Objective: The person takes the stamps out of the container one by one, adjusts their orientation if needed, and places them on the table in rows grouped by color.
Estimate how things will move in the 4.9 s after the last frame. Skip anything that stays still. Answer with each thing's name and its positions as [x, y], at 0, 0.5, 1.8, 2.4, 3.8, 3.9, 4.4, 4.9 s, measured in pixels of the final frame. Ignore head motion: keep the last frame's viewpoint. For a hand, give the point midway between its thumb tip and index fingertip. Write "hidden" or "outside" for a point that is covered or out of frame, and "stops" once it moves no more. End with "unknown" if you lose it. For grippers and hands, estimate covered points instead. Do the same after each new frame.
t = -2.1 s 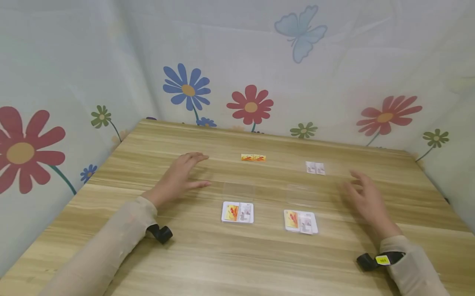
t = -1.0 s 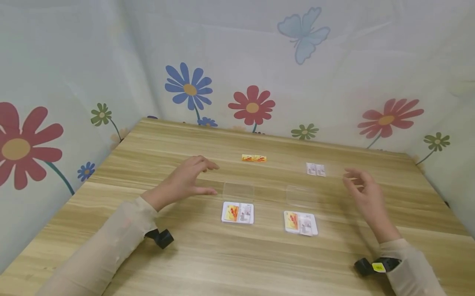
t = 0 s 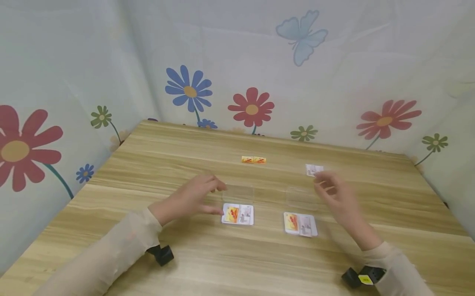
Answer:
left hand: [221, 200] [224, 206] [221, 212] stops
right hand: [308, 180] [290, 185] [242, 200] [233, 204] [229, 210] [229, 210] [231, 207] [231, 205]

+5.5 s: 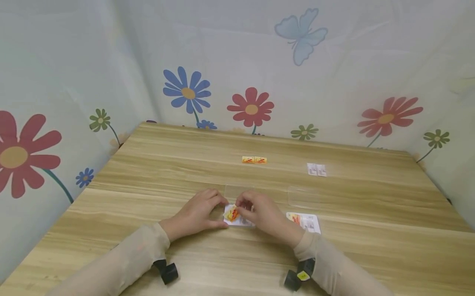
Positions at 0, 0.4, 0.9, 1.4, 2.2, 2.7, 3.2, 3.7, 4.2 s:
yellow and red stamp: [232, 214] [235, 213] [239, 206] [243, 199] [253, 183] [262, 169] [266, 157] [269, 152] [274, 151]
right hand: [232, 208] [235, 207] [238, 200] [244, 194] [255, 180] [263, 167] [267, 156] [270, 151] [274, 151]

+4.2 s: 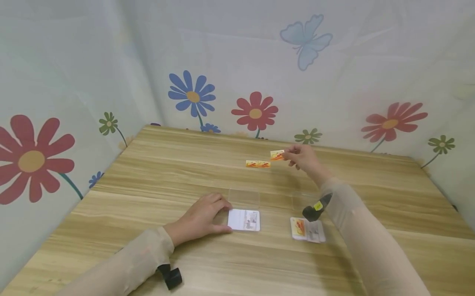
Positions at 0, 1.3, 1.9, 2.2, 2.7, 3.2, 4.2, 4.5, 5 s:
yellow and red stamp: [278, 155] [278, 163] stops
right hand: [278, 155] [278, 163] [278, 166] [277, 166] [277, 166] [278, 165] [281, 159] stops

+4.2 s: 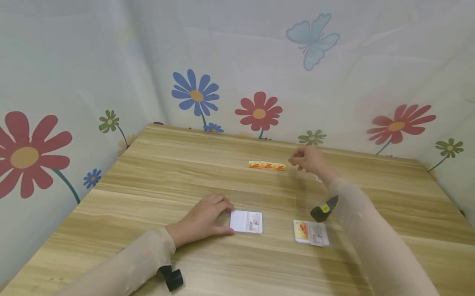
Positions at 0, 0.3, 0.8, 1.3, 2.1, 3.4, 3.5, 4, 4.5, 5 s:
right hand: [285, 160] [284, 159] [285, 158] [285, 159] [279, 169] [265, 189] [264, 190] [256, 200] [251, 207] [250, 213]

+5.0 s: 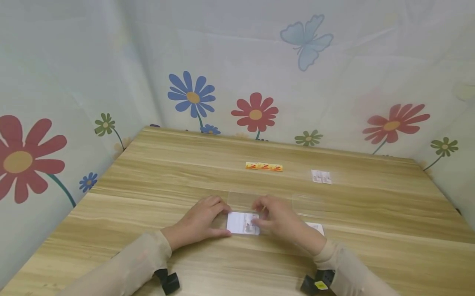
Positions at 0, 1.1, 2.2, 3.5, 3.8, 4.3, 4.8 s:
right hand: [248, 215] [248, 219] [247, 219] [250, 212] [251, 211] [253, 209] [254, 207]

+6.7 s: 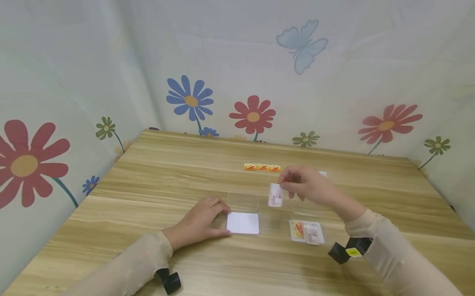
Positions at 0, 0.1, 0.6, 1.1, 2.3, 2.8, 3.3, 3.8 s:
pale pink and white stamp: [276, 195] [278, 193] [288, 186] [297, 184] [319, 172] [324, 174] [329, 175] [332, 177]
right hand: [275, 186] [276, 183] [287, 177] [295, 175] [314, 165] [320, 166] [325, 168] [327, 168]

